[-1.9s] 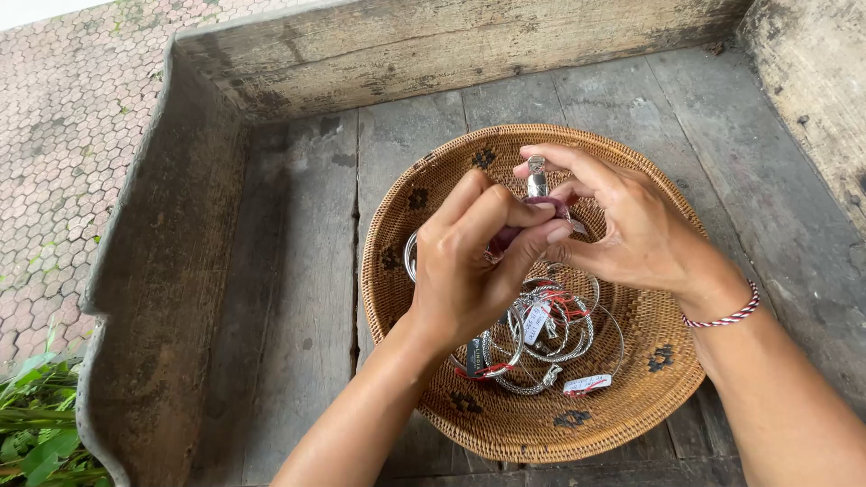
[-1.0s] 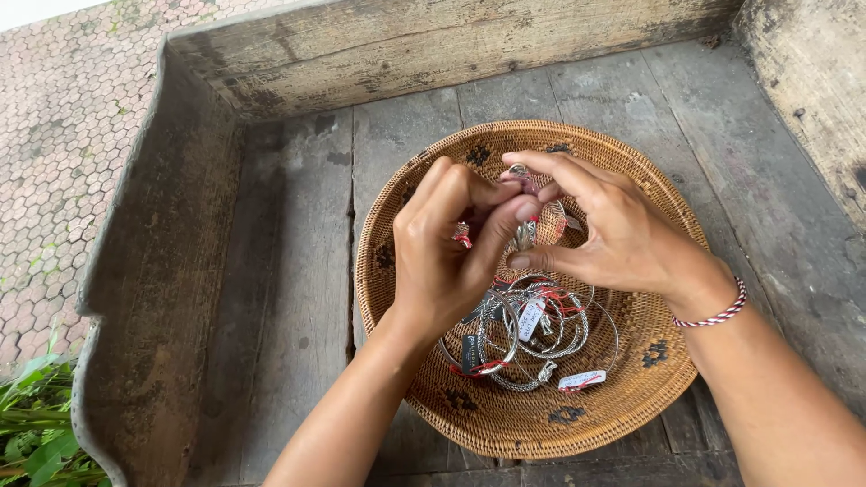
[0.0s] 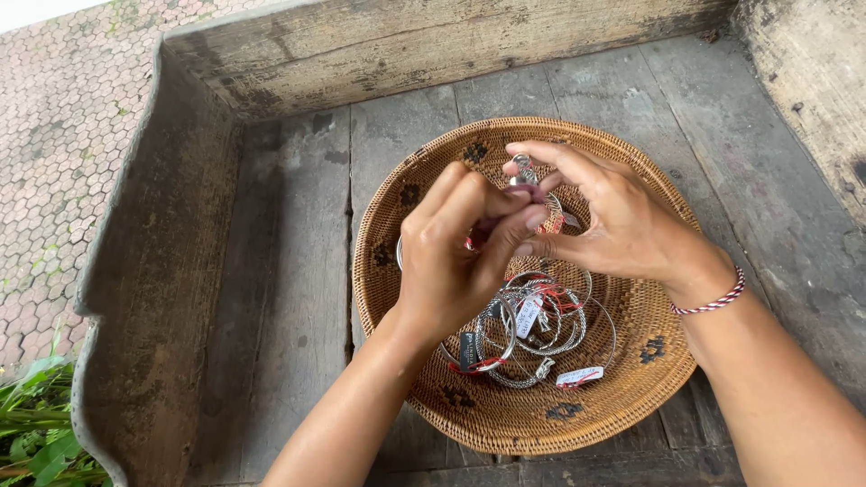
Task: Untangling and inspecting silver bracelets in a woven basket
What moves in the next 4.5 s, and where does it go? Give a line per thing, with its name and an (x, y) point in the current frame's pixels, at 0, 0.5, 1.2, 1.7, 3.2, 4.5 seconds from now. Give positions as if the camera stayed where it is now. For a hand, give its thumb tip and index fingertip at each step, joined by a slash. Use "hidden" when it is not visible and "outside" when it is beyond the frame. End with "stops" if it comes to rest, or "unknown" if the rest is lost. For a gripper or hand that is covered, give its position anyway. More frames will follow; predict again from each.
wide engraved silver cuff bracelet: (525, 187) (530, 180) (524, 216) (526, 182) (526, 181) (519, 210)
small purple polishing cloth: (517, 202) (526, 210) (502, 197) (520, 210) (518, 210) (463, 188)
left hand: (538, 215)/(514, 215) (555, 232)/(535, 220) (525, 200)/(498, 213) (552, 222)/(527, 225) (546, 226)/(526, 214) (489, 174)/(479, 180)
right hand: (521, 252)/(513, 151) (525, 236)/(522, 136) (518, 263)/(507, 154) (523, 235)/(516, 142) (525, 239)/(526, 143) (527, 250)/(495, 162)

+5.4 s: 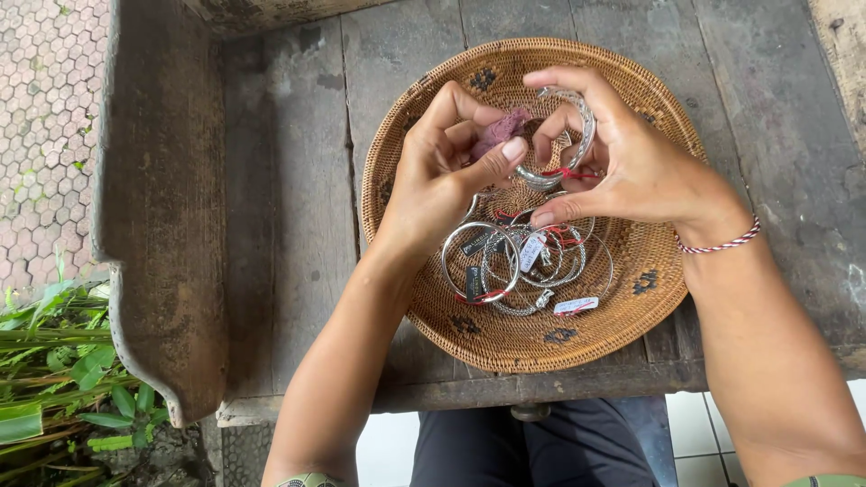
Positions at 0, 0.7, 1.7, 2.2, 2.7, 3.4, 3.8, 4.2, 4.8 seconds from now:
wide engraved silver cuff bracelet: (560, 138) (568, 142) (567, 167) (566, 169) (569, 166) (569, 164) (566, 164) (569, 164) (557, 183)
small purple polishing cloth: (501, 133) (522, 122) (514, 147) (517, 144) (529, 166) (524, 149) (491, 137) (493, 131) (491, 126)
left hand: (523, 146)/(494, 133) (533, 137)/(531, 119) (537, 151)/(537, 149) (536, 156)/(530, 155) (537, 154)/(544, 177) (538, 158)/(534, 165) (518, 124)/(497, 141) (522, 140)/(498, 127) (525, 138)/(513, 129)
right hand: (537, 227)/(529, 84) (539, 203)/(552, 106) (545, 229)/(548, 125) (542, 235)/(546, 126) (546, 229)/(552, 121) (537, 225)/(552, 117) (538, 227)/(547, 118) (541, 228)/(554, 116) (530, 243)/(529, 147)

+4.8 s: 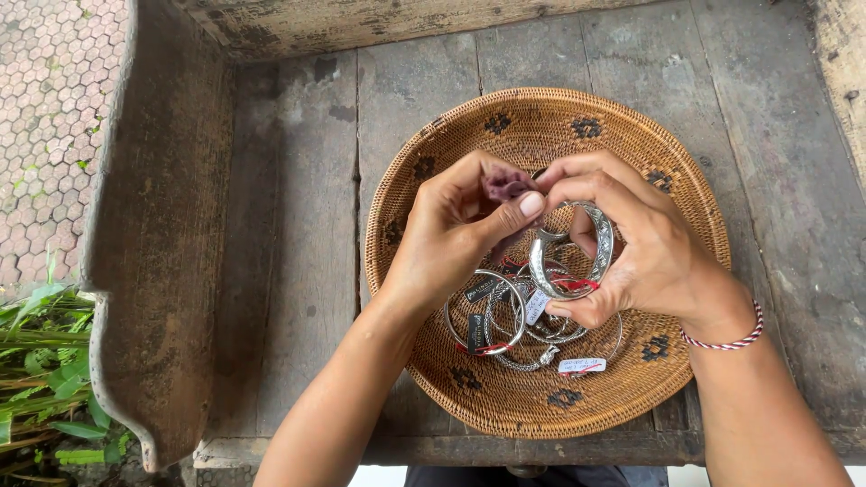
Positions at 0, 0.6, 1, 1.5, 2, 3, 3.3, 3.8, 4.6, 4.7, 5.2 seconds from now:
wide engraved silver cuff bracelet: (572, 249) (580, 242) (573, 218) (581, 208) (574, 217) (546, 206) (554, 211) (550, 220) (554, 226) (547, 223) (561, 221)
small purple polishing cloth: (507, 187) (512, 184) (544, 175) (562, 160) (568, 179) (504, 200) (541, 188) (529, 204) (527, 216) (514, 210) (542, 243)
left hand: (542, 203)/(530, 191) (544, 215)/(495, 209) (535, 206)/(540, 188) (544, 213)/(543, 177) (550, 217)/(550, 197) (535, 195)/(530, 184) (528, 187)/(533, 167) (545, 200)/(546, 161) (545, 202)/(548, 188) (537, 194)/(539, 200) (548, 219)/(546, 256)
right hand: (541, 308)/(545, 209) (543, 298)/(558, 204) (541, 276)/(565, 163) (551, 267)/(583, 142) (546, 266)/(552, 178) (562, 226)/(550, 248) (565, 238)/(561, 267) (557, 243)/(558, 262) (551, 253)/(569, 258) (550, 257)/(561, 254) (580, 227)/(559, 232)

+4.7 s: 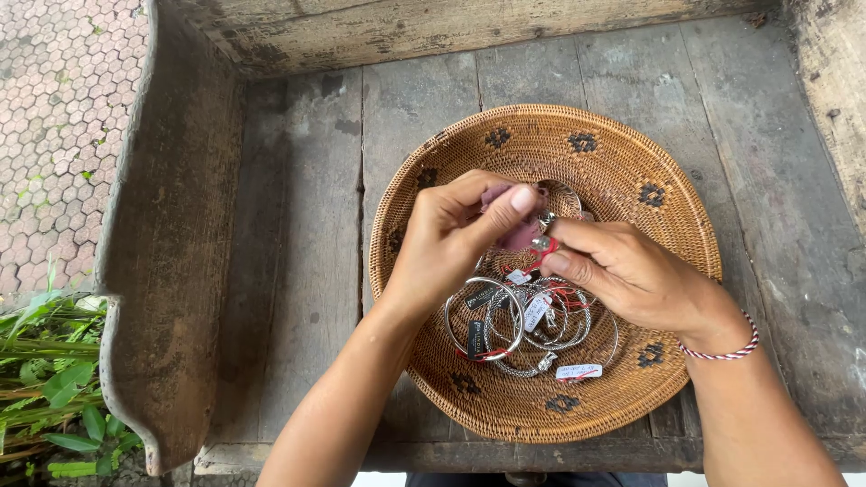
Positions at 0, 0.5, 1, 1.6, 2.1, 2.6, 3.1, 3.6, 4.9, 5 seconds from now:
wide engraved silver cuff bracelet: (543, 233) (556, 230) (564, 233) (582, 252) (566, 245) (565, 188) (601, 176) (558, 197) (547, 214) (541, 192)
small purple polishing cloth: (511, 219) (538, 250) (541, 253) (546, 278) (544, 271) (527, 228) (556, 209) (531, 200) (549, 192) (568, 211)
left hand: (532, 204)/(535, 210) (543, 228)/(542, 263) (556, 244)/(548, 270) (545, 272)/(582, 278) (565, 265)/(544, 287) (549, 236)/(549, 227) (557, 237)/(572, 212) (538, 207)/(529, 202) (543, 221)/(547, 197) (561, 239)/(564, 208)
right hand: (546, 265)/(557, 262) (574, 236)/(555, 241) (583, 240)/(566, 250) (618, 255)/(601, 266) (560, 268)/(562, 272) (612, 206)/(632, 155) (604, 220)/(591, 204) (561, 243)/(541, 226) (556, 257)/(546, 253) (560, 249)/(546, 235)

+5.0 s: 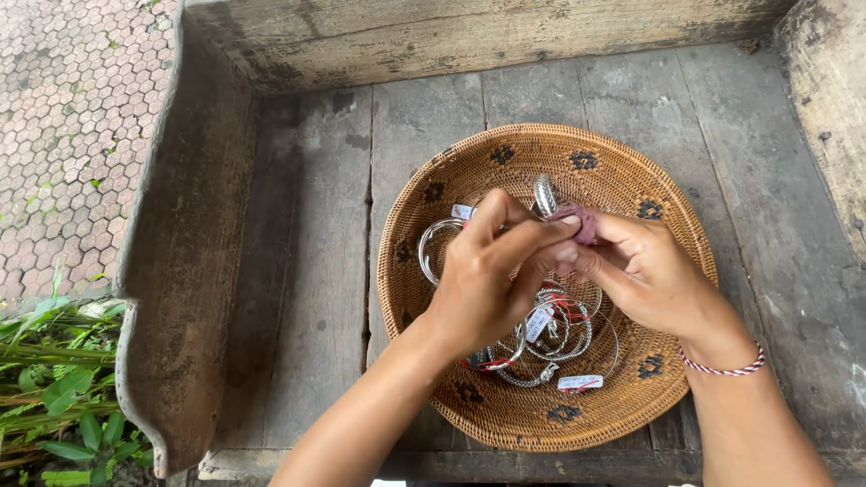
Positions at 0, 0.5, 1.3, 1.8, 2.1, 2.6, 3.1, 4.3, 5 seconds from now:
wide engraved silver cuff bracelet: (547, 206) (532, 241) (553, 237) (545, 229) (562, 241) (546, 227) (566, 229) (561, 229) (555, 203)
small purple polishing cloth: (572, 223) (518, 197) (544, 200) (519, 199) (571, 214) (525, 202) (574, 215) (568, 215) (506, 213)
left hand: (565, 250)/(569, 220) (509, 192)/(509, 199) (538, 219)/(537, 207) (509, 192)/(519, 200) (540, 237)/(567, 217) (509, 198)/(517, 196) (539, 228)/(568, 206) (545, 228)/(558, 205) (539, 219)/(509, 218)
right hand: (564, 260)/(551, 246) (552, 286)/(556, 300) (563, 263)/(565, 273) (572, 265)/(557, 273) (571, 253)/(555, 250) (572, 259)/(566, 276) (577, 249)/(556, 253) (571, 256)/(582, 282) (591, 215)/(561, 185)

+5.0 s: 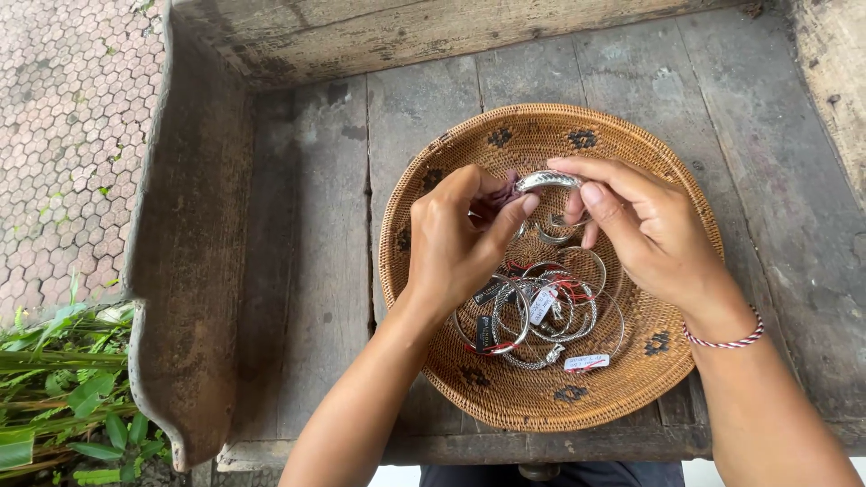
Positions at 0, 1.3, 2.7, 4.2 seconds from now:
wide engraved silver cuff bracelet: (548, 184) (564, 218) (617, 212) (583, 201)
small purple polishing cloth: (499, 198) (563, 247) (542, 209) (581, 252)
left hand: (532, 202)/(502, 202) (569, 241)/(564, 251) (546, 225)/(529, 216) (595, 268)/(585, 253)
right hand: (585, 195)/(554, 166) (575, 211)/(552, 185) (591, 188)/(576, 181) (575, 208)/(555, 175)

